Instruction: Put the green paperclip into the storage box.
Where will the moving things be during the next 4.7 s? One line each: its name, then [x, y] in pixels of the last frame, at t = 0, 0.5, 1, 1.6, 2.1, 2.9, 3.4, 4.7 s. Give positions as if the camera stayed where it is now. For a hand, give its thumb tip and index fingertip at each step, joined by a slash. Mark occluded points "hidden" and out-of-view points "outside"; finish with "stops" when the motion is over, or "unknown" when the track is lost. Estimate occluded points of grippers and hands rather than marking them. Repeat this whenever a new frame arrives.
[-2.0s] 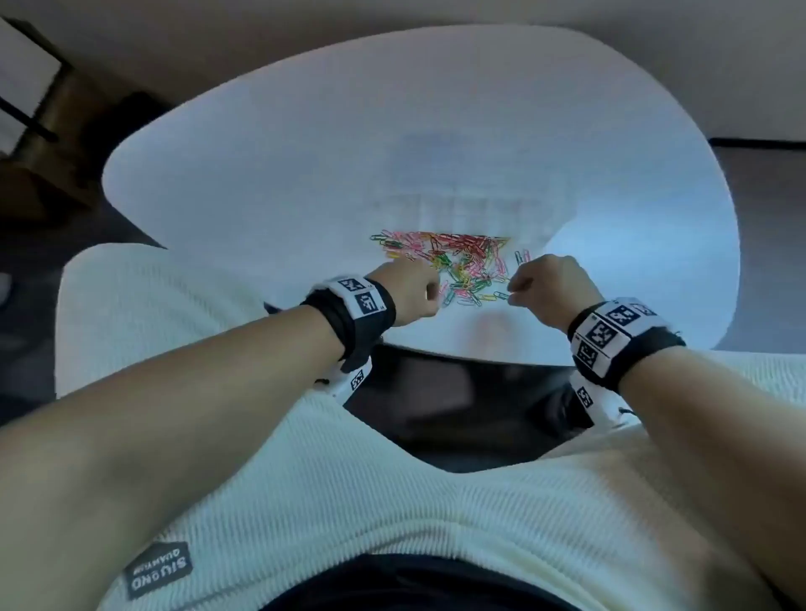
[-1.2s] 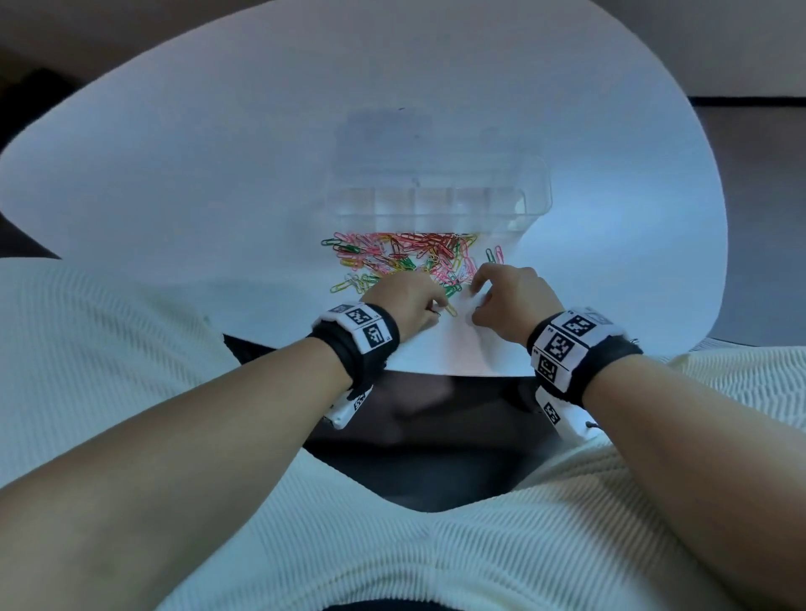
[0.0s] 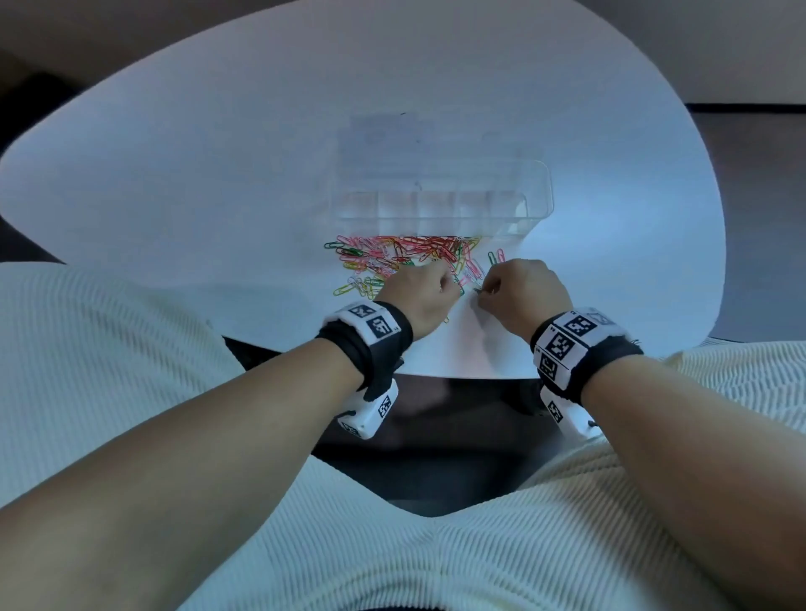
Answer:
green paperclip: [492, 258] [492, 258] [492, 258] hidden hidden hidden [526, 208] [526, 208]
green paperclip: [479, 291] hidden hidden hidden hidden hidden hidden [515, 209]
left hand: [450, 280]/[444, 291] [455, 294]/[450, 294] [435, 252]/[427, 260] [456, 266]/[461, 262] [455, 258]/[469, 273] [498, 177]/[513, 182] [517, 181]/[537, 166] [470, 276]/[465, 266]
right hand: [482, 296]/[485, 297] [527, 262]/[513, 265] [489, 263]/[490, 258] [516, 275]/[514, 276] [496, 289]/[492, 286] [530, 180]/[522, 186] [598, 175]/[562, 178] [520, 261]/[507, 263]

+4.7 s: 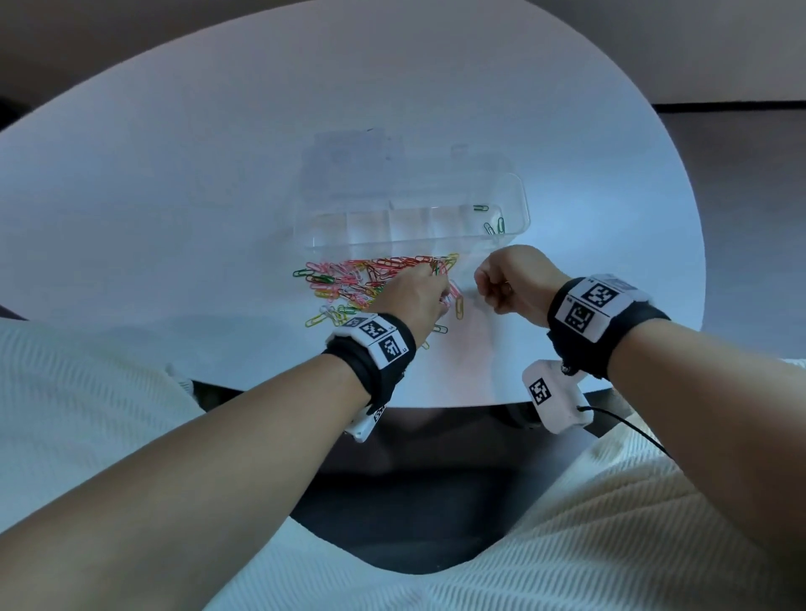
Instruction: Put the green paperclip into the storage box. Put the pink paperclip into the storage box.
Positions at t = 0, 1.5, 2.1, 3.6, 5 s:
pink paperclip: hidden [482, 260] hidden hidden [442, 218]
left hand: [448, 300]/[443, 289] [443, 274]/[445, 276] [443, 275]/[440, 276] [434, 205]/[455, 182] [442, 278]/[451, 263]
right hand: [499, 283]/[485, 287] [486, 261]/[490, 265] [506, 258]/[526, 264] [520, 204]/[506, 182] [467, 312]/[468, 312]

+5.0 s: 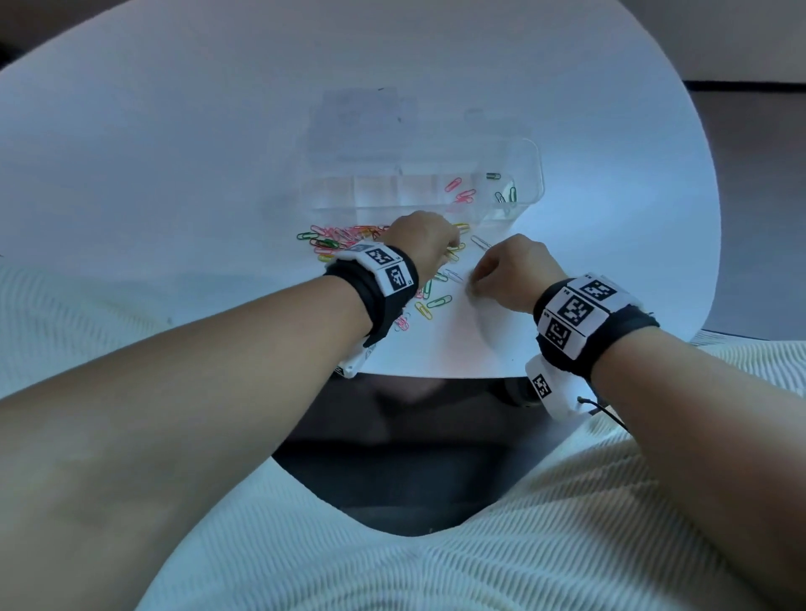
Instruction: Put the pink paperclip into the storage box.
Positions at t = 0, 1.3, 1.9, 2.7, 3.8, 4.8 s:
yellow paperclip: hidden [460, 261] [467, 245] [479, 217] hidden [413, 202]
left hand: [450, 247]/[459, 232] [420, 287]/[412, 272] [413, 281]/[411, 284] [418, 224]/[414, 229] [436, 169]/[424, 142] [401, 297]/[407, 289]
right hand: [473, 283]/[474, 283] [461, 261]/[469, 262] [474, 228]/[485, 257] [472, 211]/[464, 208] [494, 199]/[480, 219] [473, 263]/[471, 257]

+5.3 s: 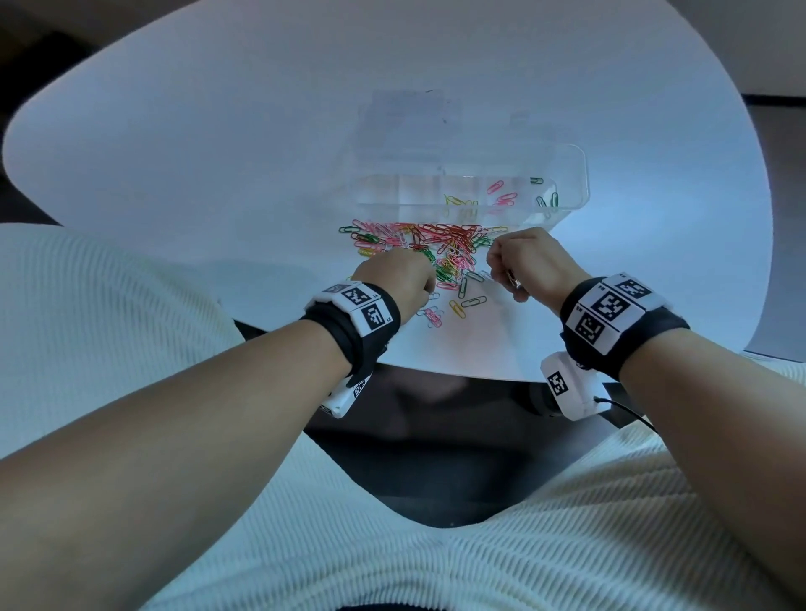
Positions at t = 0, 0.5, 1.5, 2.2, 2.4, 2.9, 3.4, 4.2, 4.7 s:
left hand: [422, 288]/[431, 293] [410, 295]/[426, 304] [434, 309]/[434, 283] [432, 303]/[422, 290] [429, 302]/[422, 286] [420, 304]/[413, 306] [420, 296]/[425, 299] [429, 237]/[441, 231] [411, 160]/[421, 154]
right hand: [512, 265]/[498, 273] [483, 272]/[497, 274] [441, 319]/[450, 315] [456, 293]/[456, 293] [448, 301]/[451, 296] [448, 310]/[466, 302] [472, 260]/[483, 268] [471, 215]/[470, 203] [454, 91]/[440, 128]

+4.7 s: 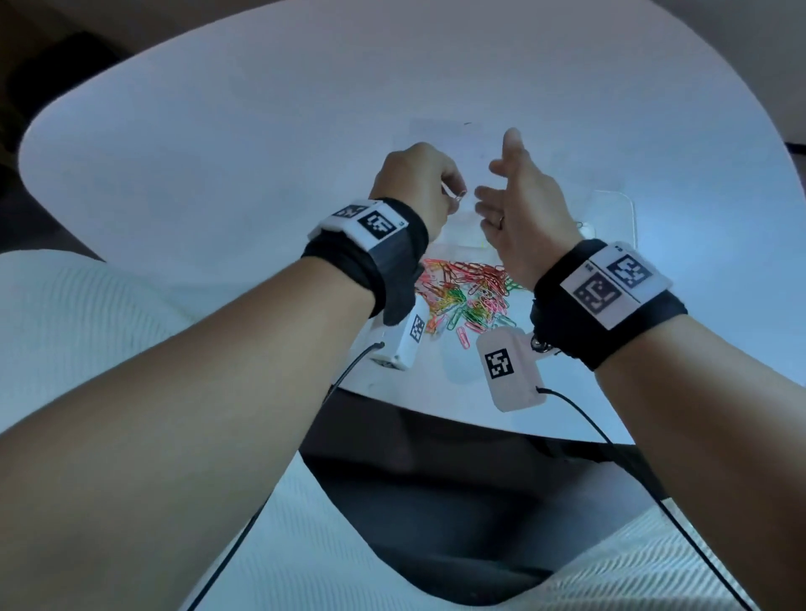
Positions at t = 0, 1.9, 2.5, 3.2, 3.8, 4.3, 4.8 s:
left hand: [452, 199]/[463, 192] [445, 335]/[462, 336] [417, 272]/[446, 274] [432, 310]/[429, 320] [465, 284]/[445, 301] [449, 269]/[446, 290] [428, 271]/[456, 279]
right hand: [508, 134]/[483, 166] [503, 351]/[499, 347] [520, 321]/[519, 326] [482, 306]/[475, 299] [500, 286]/[497, 288] [499, 271]/[502, 288] [472, 285]/[469, 285]

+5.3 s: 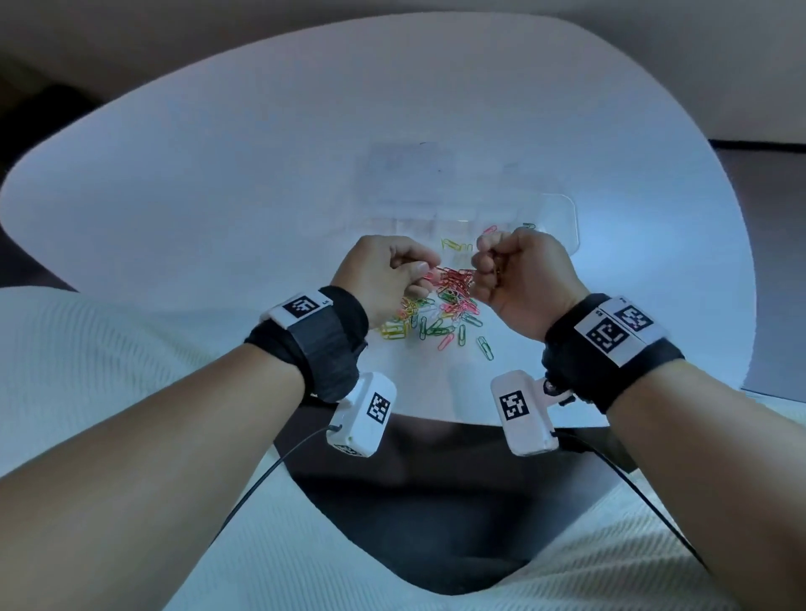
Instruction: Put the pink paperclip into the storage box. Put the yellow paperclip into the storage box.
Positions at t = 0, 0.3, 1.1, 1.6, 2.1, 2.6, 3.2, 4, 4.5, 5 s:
left hand: [418, 265]/[434, 262] [411, 250]/[431, 250] [513, 237]/[514, 217] [434, 334]/[438, 326] [436, 330]/[443, 323] [421, 304]/[432, 309] [416, 306]/[426, 325] [406, 308]/[441, 313] [440, 334]/[439, 321] [435, 338]/[425, 332]
right hand: [498, 254]/[486, 251] [461, 166]/[443, 193] [523, 293]/[520, 302] [484, 348]/[487, 331] [495, 328]/[488, 333] [495, 306]/[489, 316] [474, 332]/[495, 331] [517, 318]/[523, 281] [466, 332]/[460, 322] [468, 327]/[472, 329]

